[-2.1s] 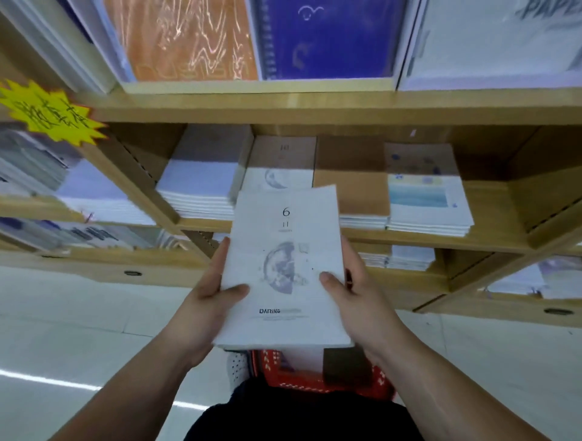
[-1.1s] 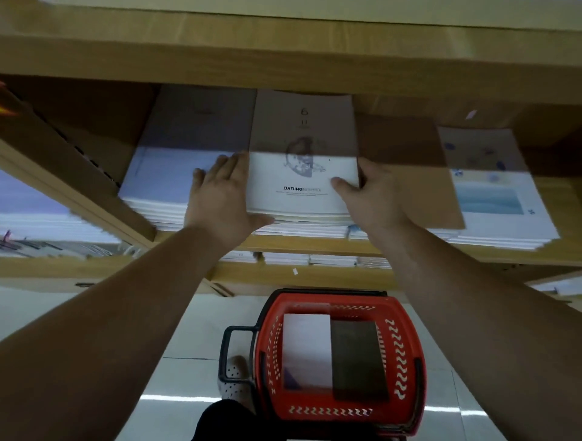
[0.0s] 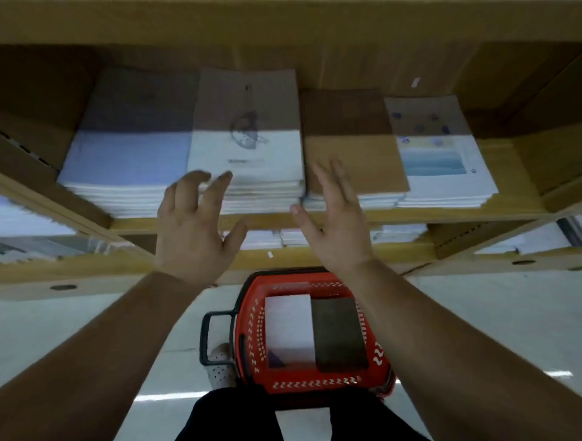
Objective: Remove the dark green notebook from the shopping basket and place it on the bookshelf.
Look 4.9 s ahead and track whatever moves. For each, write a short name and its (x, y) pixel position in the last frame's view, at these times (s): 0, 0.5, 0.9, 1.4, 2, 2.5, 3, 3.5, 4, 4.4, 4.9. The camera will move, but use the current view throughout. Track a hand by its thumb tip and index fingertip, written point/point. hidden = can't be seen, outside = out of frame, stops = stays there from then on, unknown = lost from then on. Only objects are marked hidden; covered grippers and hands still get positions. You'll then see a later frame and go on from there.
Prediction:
dark green notebook: (338, 333) (338, 333) (338, 333) (335, 330) (336, 329) (331, 324) (334, 343) (294, 333) (290, 327) stops
left hand: (247, 214)/(222, 172) (292, 332)/(280, 304) (317, 349)/(311, 329) (326, 350)/(325, 348) (323, 348)/(318, 340) (321, 337)/(314, 329) (322, 351)/(318, 339) (279, 346)/(277, 342) (285, 332)/(268, 320) (280, 329)/(262, 315) (285, 331)/(272, 308)
right hand: (294, 203)/(316, 161) (331, 317)/(337, 298) (337, 334)/(340, 328) (348, 341)/(354, 324) (351, 339)/(350, 320) (343, 338)/(343, 317) (340, 335)/(356, 321) (312, 334)/(321, 313) (305, 339)/(313, 316) stops

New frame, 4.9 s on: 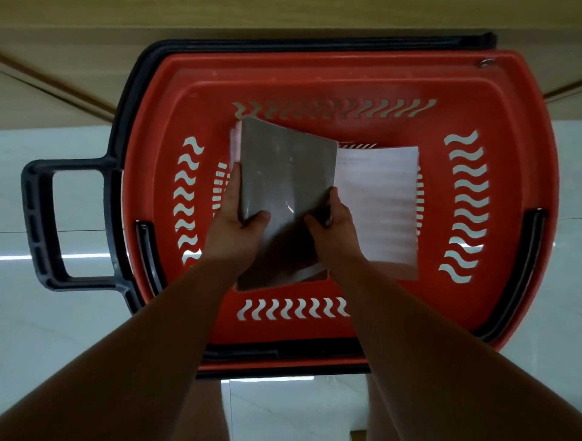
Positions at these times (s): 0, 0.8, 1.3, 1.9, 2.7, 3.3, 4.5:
dark green notebook: (285, 202) (348, 302) hidden hidden hidden hidden hidden
right hand: (307, 219)/(329, 189) outside/(577, 109) unknown

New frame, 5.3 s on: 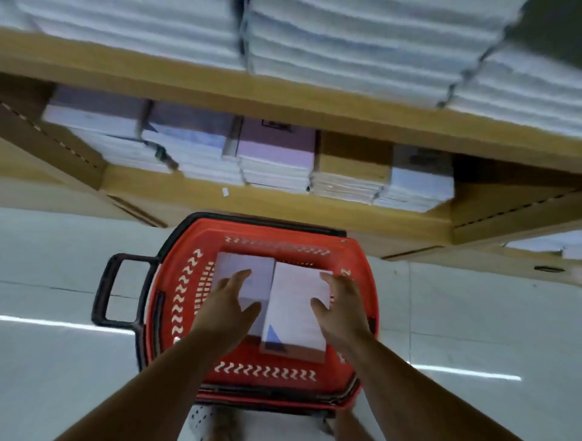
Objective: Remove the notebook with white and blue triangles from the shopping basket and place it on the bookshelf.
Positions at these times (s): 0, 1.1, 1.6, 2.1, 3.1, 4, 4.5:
white notebook with blue triangle: (296, 309) hidden (250, 296) (244, 292) (252, 296) hidden hidden

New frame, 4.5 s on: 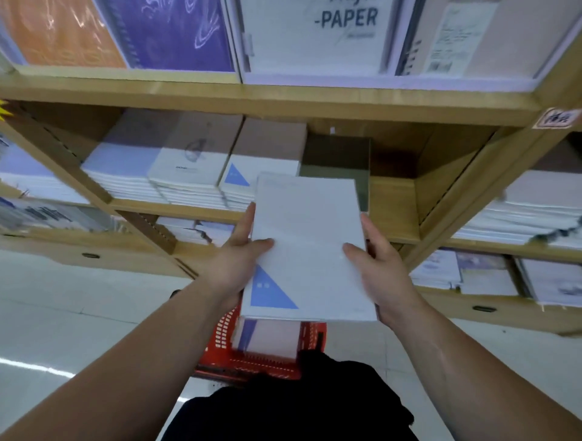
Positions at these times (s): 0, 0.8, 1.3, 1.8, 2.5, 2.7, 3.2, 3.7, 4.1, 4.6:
white notebook with blue triangle: (307, 247) (335, 166) (337, 161) (348, 184) (345, 172) (342, 169) (324, 183) (160, 165) (120, 158) (118, 154)
left hand: (269, 241)/(263, 203) (306, 215)/(300, 158) (303, 200)/(304, 156) (326, 204)/(312, 174) (300, 200)/(310, 163) (315, 203)/(313, 162) (282, 209)/(282, 186) (110, 197)/(116, 173) (69, 181)/(76, 160) (75, 191)/(71, 171)
right hand: (344, 247)/(353, 212) (362, 166)/(368, 160) (354, 174)/(363, 166) (367, 200)/(379, 185) (364, 188)/(375, 168) (363, 180)/(373, 162) (347, 199)/(358, 167) (169, 183)/(185, 156) (123, 163)/(152, 155) (132, 180)/(148, 161)

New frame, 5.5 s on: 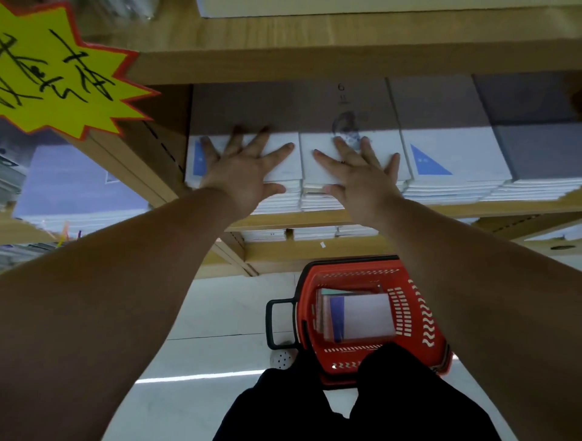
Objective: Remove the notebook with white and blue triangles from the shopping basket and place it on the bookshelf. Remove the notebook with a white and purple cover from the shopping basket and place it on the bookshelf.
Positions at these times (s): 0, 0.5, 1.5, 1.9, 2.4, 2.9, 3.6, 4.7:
white notebook with purple band: (359, 316) (359, 316) (359, 316) (359, 316) (359, 316) (359, 316) (356, 318) (377, 327)
left hand: (285, 181)/(291, 137) (304, 185)/(311, 139) (482, 176)/(484, 140) (484, 196)/(478, 158) (386, 326)/(348, 322) (363, 318)/(341, 330) (351, 324)/(346, 336) (364, 336)/(341, 345)
right hand: (326, 182)/(317, 147) (336, 185)/(321, 148) (519, 175)/(514, 144) (525, 184)/(529, 145) (408, 310)/(389, 289) (371, 302)/(353, 292) (356, 306)/(343, 291) (371, 312)/(358, 300)

